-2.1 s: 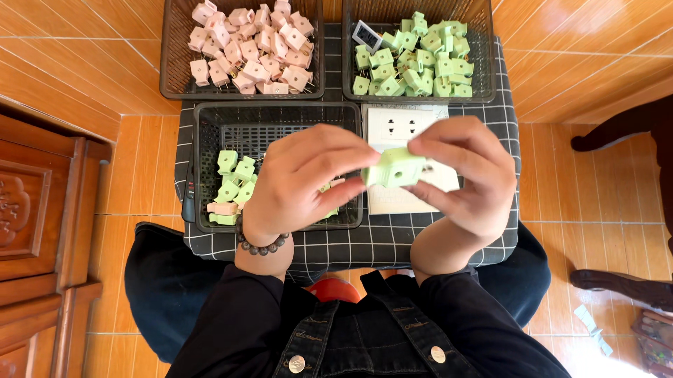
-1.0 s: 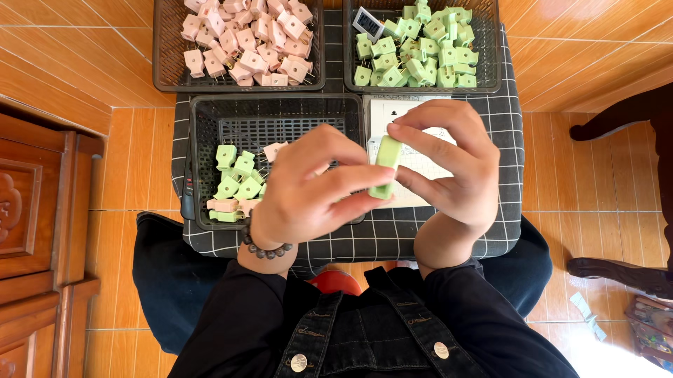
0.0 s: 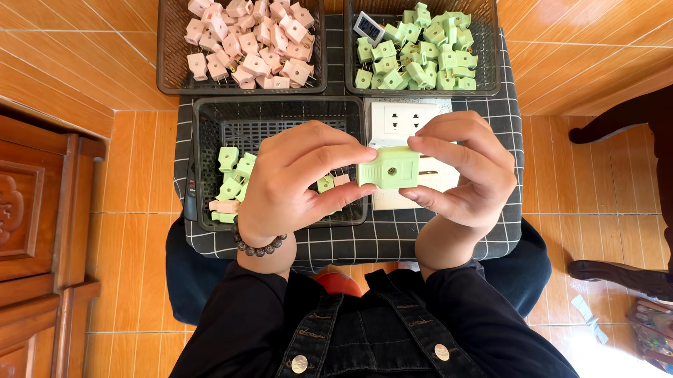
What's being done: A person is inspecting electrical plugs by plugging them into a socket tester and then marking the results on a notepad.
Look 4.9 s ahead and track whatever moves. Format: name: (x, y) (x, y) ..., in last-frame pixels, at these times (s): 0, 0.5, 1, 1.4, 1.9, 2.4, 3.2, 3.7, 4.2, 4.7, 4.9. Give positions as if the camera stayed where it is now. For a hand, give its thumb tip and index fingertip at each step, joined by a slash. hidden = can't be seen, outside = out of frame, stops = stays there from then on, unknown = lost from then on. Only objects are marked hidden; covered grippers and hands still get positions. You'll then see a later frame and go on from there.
green electrical plug: (390, 169) (387, 177) (387, 171) (389, 178) (391, 184) (379, 179) (386, 182) (385, 183) (387, 186) (379, 167) (385, 169)
left hand: (377, 186)/(372, 154) (380, 172)/(377, 150) (379, 179)/(378, 167) (391, 201)/(389, 174) (386, 190)/(386, 158) (380, 191)/(381, 151) (384, 197)/(380, 155) (384, 224)/(369, 160) (386, 186)/(385, 152) (358, 167)/(371, 151) (367, 170)/(380, 170)
right hand: (405, 191)/(415, 143) (395, 201)/(411, 171) (404, 186)/(410, 143) (402, 190)/(411, 147) (405, 195)/(410, 151) (394, 185)/(399, 136) (399, 198)/(408, 167) (402, 207)/(401, 159) (390, 218)/(402, 188) (393, 179)/(408, 153) (395, 167)/(406, 150)

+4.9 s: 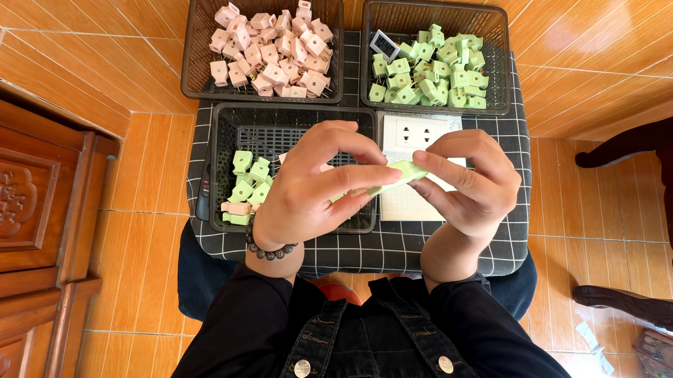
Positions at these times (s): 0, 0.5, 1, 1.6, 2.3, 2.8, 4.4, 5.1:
green electrical plug: (400, 174) (392, 184) (401, 180) (399, 179) (395, 176) (409, 182) (383, 156) (408, 127)
left hand: (382, 174)/(397, 174) (402, 209)/(398, 154) (389, 192)/(388, 157) (373, 168)/(384, 170) (382, 169)/(385, 147) (395, 193)/(393, 156) (391, 174)/(377, 135) (401, 126)/(393, 124)
right hand: (408, 174)/(420, 157) (396, 190)/(390, 160) (418, 201)/(425, 175) (422, 193)/(417, 191) (407, 211)/(423, 178) (420, 209)/(429, 170) (464, 158)/(465, 150) (411, 146)/(421, 129)

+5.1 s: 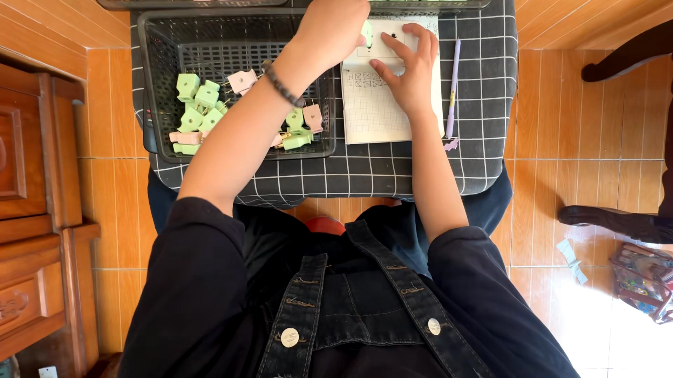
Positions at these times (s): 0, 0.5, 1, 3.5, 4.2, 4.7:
right hand: (371, 58)/(381, 36) (390, 53)/(405, 33) (391, 48)/(407, 29) (534, 195)/(555, 209) (407, 231)/(401, 231) (477, 91)/(459, 86)

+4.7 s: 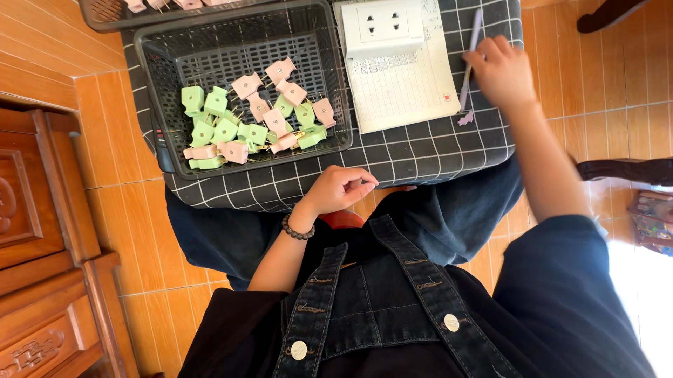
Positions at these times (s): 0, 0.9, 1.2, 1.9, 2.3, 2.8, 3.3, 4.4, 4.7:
green electrical plug: hidden hidden hidden hidden hidden hidden hidden (363, 82) (358, 69)
purple pen with charm: (471, 58) (491, 68) (476, 74) (477, 68) (481, 72) (460, 40) stops
left hand: (372, 186)/(376, 186) (363, 177)/(369, 178) (362, 175)/(368, 177) (362, 174)/(369, 177) (367, 182)/(373, 184) (213, 122)/(223, 118) (233, 114)/(217, 99) (342, 88)/(335, 58) (339, 67)/(326, 32)
right hand: (489, 58)/(470, 56) (455, 31)/(461, 49) (432, 38)/(441, 55) (429, 53)/(441, 64) (457, 36)/(463, 38) (462, 56)/(472, 16) (437, 94)/(441, 71) (378, 91)/(388, 53) (374, 90)/(388, 59)

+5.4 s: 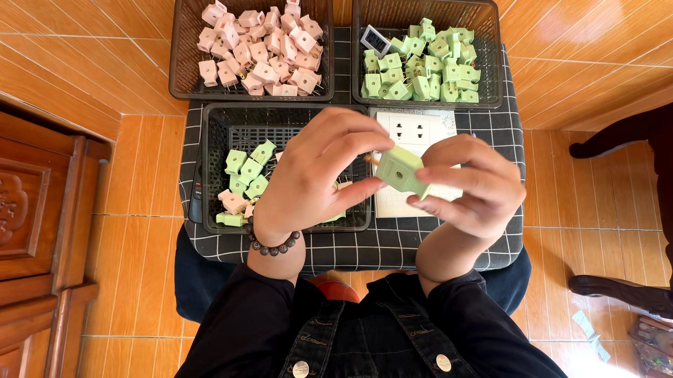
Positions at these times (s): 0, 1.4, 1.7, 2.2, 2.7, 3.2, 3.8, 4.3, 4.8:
green electrical plug: (403, 172) (414, 183) (414, 182) (406, 184) (411, 173) (413, 187) (403, 167) (398, 170) (404, 173)
left hand: (394, 175)/(386, 145) (404, 192)/(420, 173) (407, 205)/(384, 170) (411, 196)/(402, 171) (406, 166)/(407, 141) (399, 208)/(396, 165) (379, 158)/(379, 164) (388, 165)/(390, 147) (392, 182)/(395, 177)
right hand: (413, 199)/(421, 172) (423, 209)/(439, 170) (431, 200)/(436, 161) (409, 176)/(409, 149) (404, 194)/(415, 178) (433, 215)/(433, 175) (413, 183)/(424, 161) (417, 188)/(425, 174) (416, 165)/(417, 145)

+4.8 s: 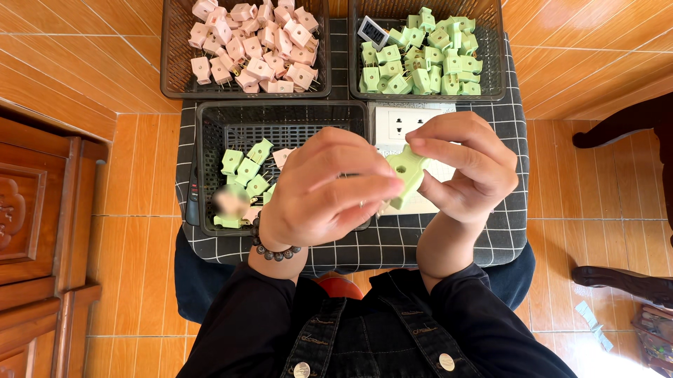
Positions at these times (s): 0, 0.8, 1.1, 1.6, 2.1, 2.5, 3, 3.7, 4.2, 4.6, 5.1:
green electrical plug: (403, 174) (406, 170) (404, 171) (408, 173) (407, 174) (415, 185) (398, 167) (403, 168) (396, 170) (408, 176) (395, 171)
left hand: (390, 185)/(393, 180) (393, 197)/(392, 168) (378, 188)/(387, 180) (388, 178)/(393, 155) (389, 167)/(394, 154) (398, 211)/(398, 154) (392, 159)/(394, 135) (392, 197)/(390, 151) (398, 167)/(402, 146) (404, 191)/(408, 157) (373, 178)/(382, 174)
right hand: (415, 165)/(416, 145) (424, 190)/(431, 173) (418, 186)/(429, 150) (423, 187)/(439, 165) (419, 189)/(439, 169) (432, 205)/(443, 161) (400, 200)/(416, 174) (424, 198)/(425, 155) (380, 198)/(394, 172) (399, 196)/(413, 159) (404, 175)/(414, 155)

